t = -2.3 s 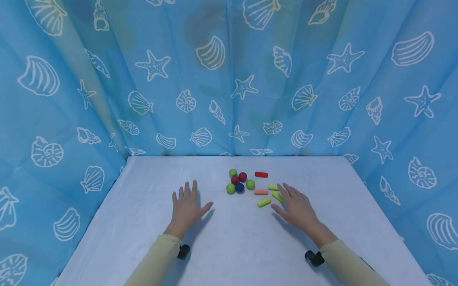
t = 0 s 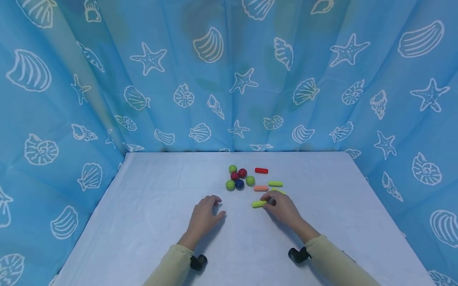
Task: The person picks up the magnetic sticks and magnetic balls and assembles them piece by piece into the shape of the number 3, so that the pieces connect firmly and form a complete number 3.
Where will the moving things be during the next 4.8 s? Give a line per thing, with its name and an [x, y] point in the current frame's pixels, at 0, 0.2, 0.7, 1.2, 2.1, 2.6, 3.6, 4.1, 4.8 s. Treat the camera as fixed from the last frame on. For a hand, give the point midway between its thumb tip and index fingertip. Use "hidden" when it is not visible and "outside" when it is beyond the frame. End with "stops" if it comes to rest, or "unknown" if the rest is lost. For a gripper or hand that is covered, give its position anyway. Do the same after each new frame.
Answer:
yellow-green magnetic stick: [259, 204] [257, 205] [251, 210] [245, 213] [240, 214] stops
left hand: [227, 204] [229, 205] [233, 207] [237, 210] stops
right hand: [265, 201] [263, 203] [257, 207] [252, 210] [247, 212] [248, 207] [245, 184] [242, 181] [245, 185]

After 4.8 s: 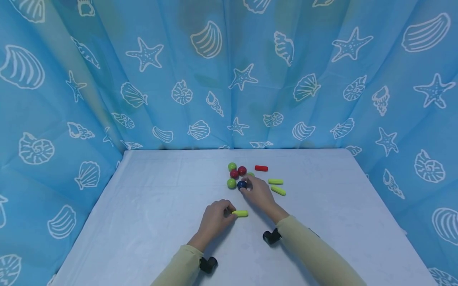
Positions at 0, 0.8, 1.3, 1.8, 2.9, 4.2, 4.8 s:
dark blue magnetic ball: [242, 185] [248, 197] [251, 204] [252, 210] stops
left hand: [239, 210] [239, 210] [239, 210] [238, 209] [235, 205] [232, 183] [236, 181]
right hand: [245, 183] [250, 194] [253, 202] [254, 207] stops

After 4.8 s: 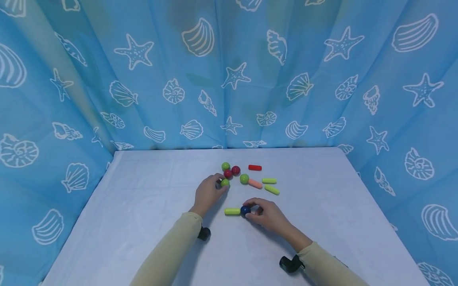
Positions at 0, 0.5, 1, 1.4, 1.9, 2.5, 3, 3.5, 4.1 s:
green magnetic ball: [225, 184] [222, 190] [219, 199] [218, 205] [219, 208] [219, 211] [217, 211] hidden hidden
left hand: [230, 181] [227, 188] [226, 196] [225, 202] [225, 206] [224, 208] [230, 206] [242, 206] [245, 207]

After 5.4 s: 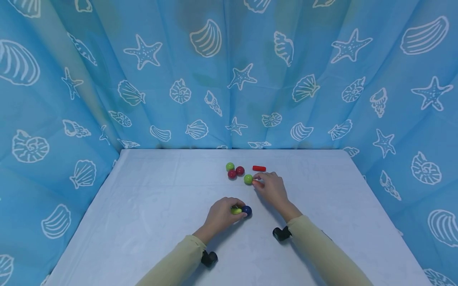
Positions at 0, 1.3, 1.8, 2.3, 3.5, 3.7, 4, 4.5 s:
green magnetic ball: [248, 180] [248, 180] [248, 181] [247, 181] [249, 179] [250, 179] [250, 179] [257, 170]

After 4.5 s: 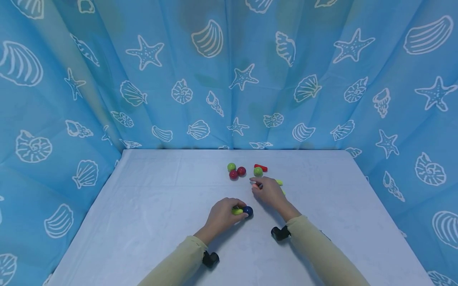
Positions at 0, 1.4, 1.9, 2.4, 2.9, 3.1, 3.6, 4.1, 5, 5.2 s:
peach magnetic stick: [256, 186] [250, 198] stops
green magnetic ball: [258, 171] [279, 148] stops
right hand: [254, 183] [251, 190] [251, 190] [250, 191] [249, 193] [250, 193] [250, 193] [250, 193] [250, 174] [248, 170]

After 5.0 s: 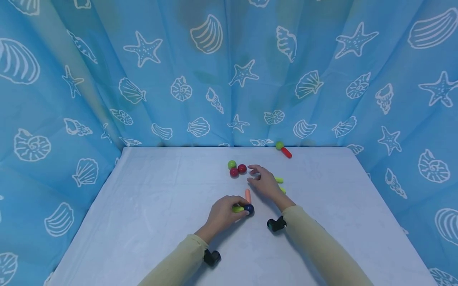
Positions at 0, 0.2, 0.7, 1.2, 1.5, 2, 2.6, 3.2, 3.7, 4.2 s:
red magnetic ball: [242, 168] [242, 168] [242, 168] [246, 171] [249, 175] [249, 184] [249, 185] [251, 187] stops
right hand: [251, 172] [248, 168] [245, 167] [248, 169] [251, 174] [252, 180] [252, 182] [254, 183] [256, 184] [263, 181]

